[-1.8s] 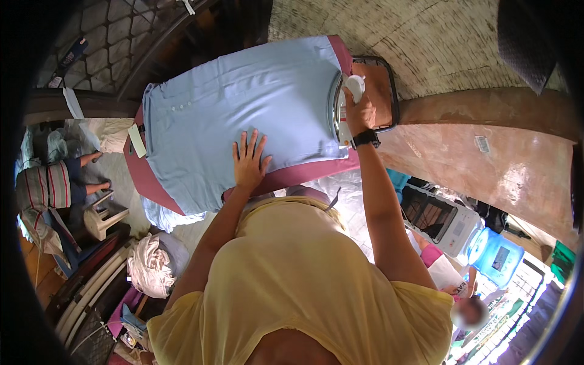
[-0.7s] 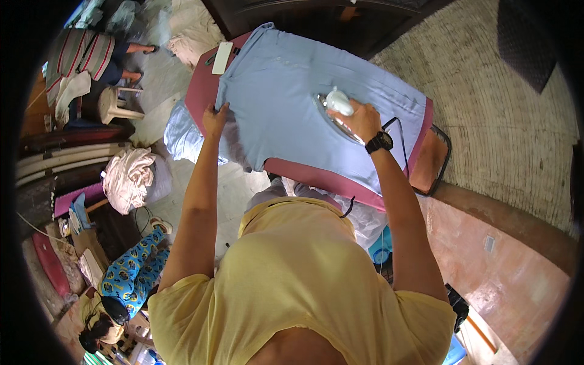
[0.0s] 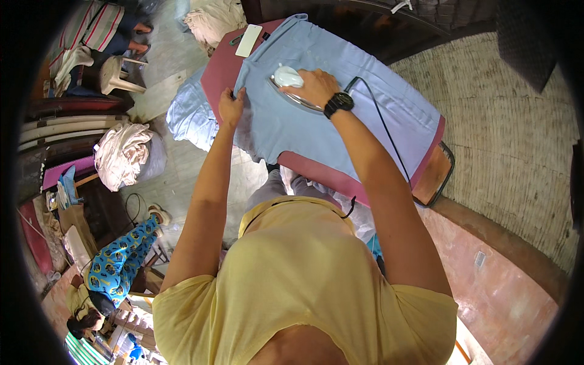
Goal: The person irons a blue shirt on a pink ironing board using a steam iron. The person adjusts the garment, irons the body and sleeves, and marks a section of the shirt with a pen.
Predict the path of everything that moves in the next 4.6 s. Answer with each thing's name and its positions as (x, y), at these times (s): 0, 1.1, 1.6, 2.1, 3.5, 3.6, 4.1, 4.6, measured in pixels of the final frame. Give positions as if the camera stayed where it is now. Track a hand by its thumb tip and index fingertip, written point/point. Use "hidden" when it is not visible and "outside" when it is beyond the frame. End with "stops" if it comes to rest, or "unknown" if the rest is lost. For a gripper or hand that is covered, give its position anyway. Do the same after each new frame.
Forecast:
white steam iron: (296, 89) (329, 87) (404, 137) (371, 164) (416, 175) (426, 178) (433, 176) (434, 179)
left hand: (244, 90)/(235, 94) (298, 114)/(290, 93) (297, 115)/(291, 95) (325, 123)/(324, 103) (345, 166)/(361, 154) (341, 162)/(354, 148) (278, 145)/(273, 125) (227, 105)/(212, 101)
right hand: (284, 92)/(299, 78) (317, 81)/(330, 79) (411, 129)/(410, 132) (370, 159)/(371, 166) (420, 162)/(422, 173) (434, 164)/(434, 175) (441, 163)/(446, 170) (440, 171)/(447, 178)

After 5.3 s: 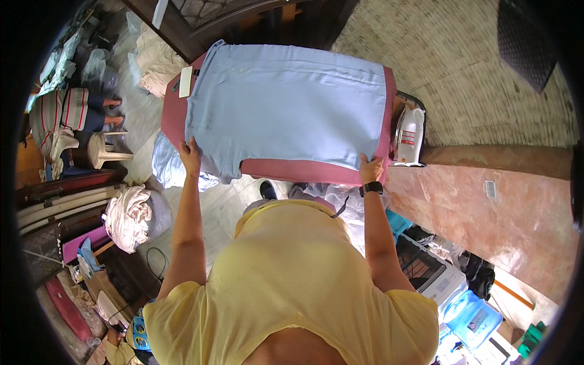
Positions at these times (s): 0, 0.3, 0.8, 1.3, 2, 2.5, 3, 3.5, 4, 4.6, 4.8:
light blue shirt: (285, 109) (280, 105) (288, 130) (281, 141) (277, 124) (284, 125) (285, 124) (287, 123) (297, 129) (297, 124) (299, 124)
left hand: (192, 138)/(192, 142) (187, 136)/(189, 140) (198, 202)/(199, 206) (197, 200)/(193, 201) (184, 111)/(179, 106) (254, 71)/(256, 63) (255, 67)/(253, 65) (274, 60)/(275, 55) (358, 82)/(359, 79) stops
right hand: (362, 154)/(374, 157) (380, 156)/(382, 157) (368, 219)/(369, 218) (371, 225)/(372, 223) (372, 121)/(384, 119) (371, 93)/(373, 89) (367, 91)/(372, 91) (365, 91)/(372, 85) (362, 91)/(367, 89) stops

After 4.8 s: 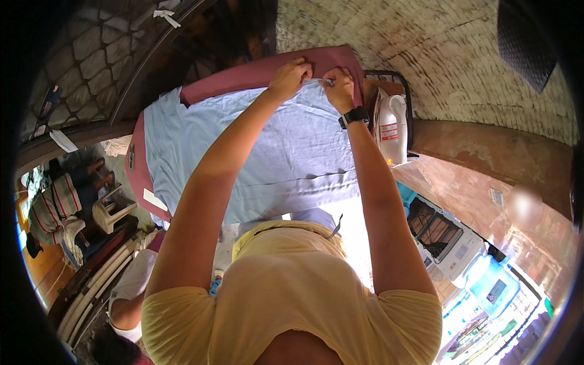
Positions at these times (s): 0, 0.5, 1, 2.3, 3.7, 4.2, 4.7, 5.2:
light blue shirt: (260, 153) (242, 159) (236, 156) (260, 153) (260, 154) (230, 156) (230, 155) (245, 153)
small dark thread snips: (131, 156) (131, 156) (139, 149) (321, 92) (316, 84) (283, 99) (139, 155) (137, 158)
left hand: (305, 75)/(308, 73) (271, 75)/(269, 70) (140, 157)/(135, 160) (305, 67)/(305, 65) (301, 71)/(308, 68) (294, 114)/(291, 105) (148, 159)/(146, 164) (213, 100)/(212, 92)
right hand: (321, 83)/(325, 78) (326, 82)/(330, 75) (294, 110)/(297, 99) (315, 88)/(322, 85) (310, 82)/(312, 79) (293, 93)/(294, 87) (311, 83)/(318, 72) (326, 73)/(338, 73)

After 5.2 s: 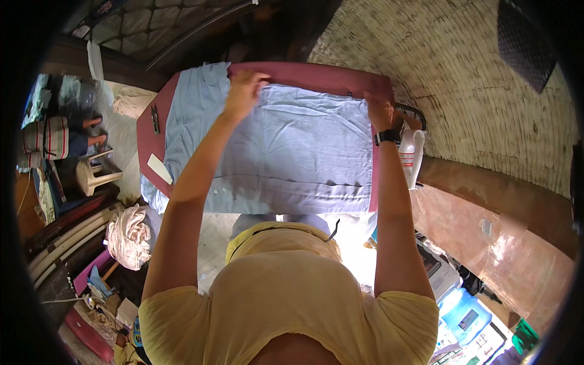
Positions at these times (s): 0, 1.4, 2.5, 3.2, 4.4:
white steam iron: (412, 155) (408, 157) (379, 124) (353, 113) (261, 95)
light blue shirt: (272, 146) (298, 151) (280, 150) (268, 149) (250, 145)
left hand: (261, 85)/(262, 78) (365, 101)/(363, 94) (300, 90)/(295, 81) (277, 86)/(271, 84) (180, 103)/(168, 99)
right hand: (362, 96)/(371, 99) (408, 140)/(416, 143) (370, 107)/(385, 119) (341, 117)/(352, 101) (252, 97)/(270, 81)

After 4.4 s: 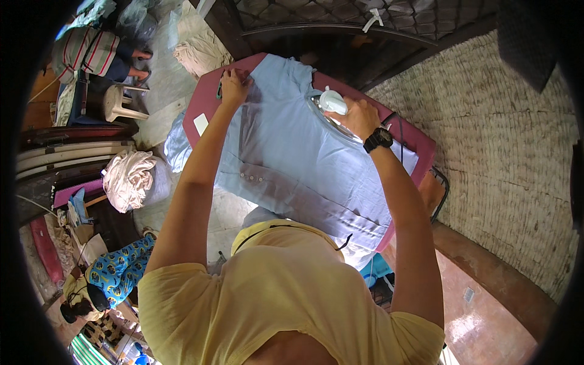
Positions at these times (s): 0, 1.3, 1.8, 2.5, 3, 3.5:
white steam iron: (339, 114) (281, 121) (294, 127) (250, 129) (250, 113) (235, 107)
light blue shirt: (306, 151) (286, 161) (283, 160) (285, 158) (281, 158) (281, 160)
left hand: (248, 80)/(239, 70) (222, 97)/(215, 90) (217, 128)/(217, 116) (219, 117)/(223, 109) (223, 107)/(227, 95) (217, 120)/(212, 116)
right hand: (327, 111)/(346, 104) (272, 128)/(287, 114) (280, 130)/(299, 119) (239, 134)/(258, 122) (234, 114)/(259, 107) (221, 109)/(244, 101)

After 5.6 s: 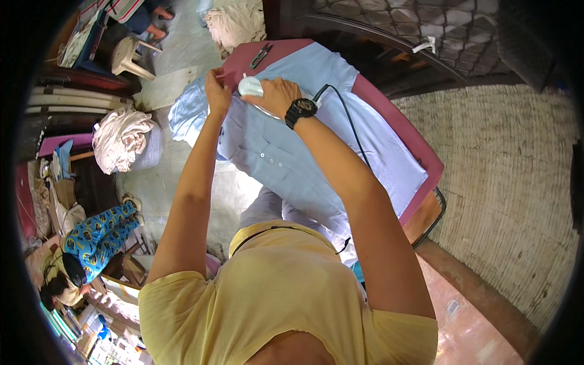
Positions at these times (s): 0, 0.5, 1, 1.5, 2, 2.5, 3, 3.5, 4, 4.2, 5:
white steam iron: (261, 96) (366, 120) (336, 122) (415, 202) (360, 145) (348, 139) (395, 200) (367, 192) (360, 189) (321, 158) (403, 209)
light blue shirt: (315, 146) (310, 143) (316, 147) (318, 146) (316, 149) (316, 151) (307, 140) (317, 142) (317, 142) (315, 143) (333, 153)
left hand: (224, 83)/(224, 72) (248, 83)/(238, 81) (235, 94)/(239, 90) (240, 91)/(249, 86) (239, 89)/(248, 76) (239, 88)/(246, 81) (221, 92)/(227, 90) (233, 91)/(238, 88) (237, 93)/(238, 81) (236, 91)/(237, 79) (346, 168)/(358, 151)
right hand: (247, 100)/(267, 91) (347, 119)/(357, 110) (318, 124)/(332, 119) (414, 194)/(421, 193) (352, 144)/(362, 142) (349, 129)/(349, 138) (400, 195)/(398, 197) (367, 188)/(367, 189) (354, 186)/(363, 182) (302, 159)/(318, 149) (415, 199)/(414, 207)

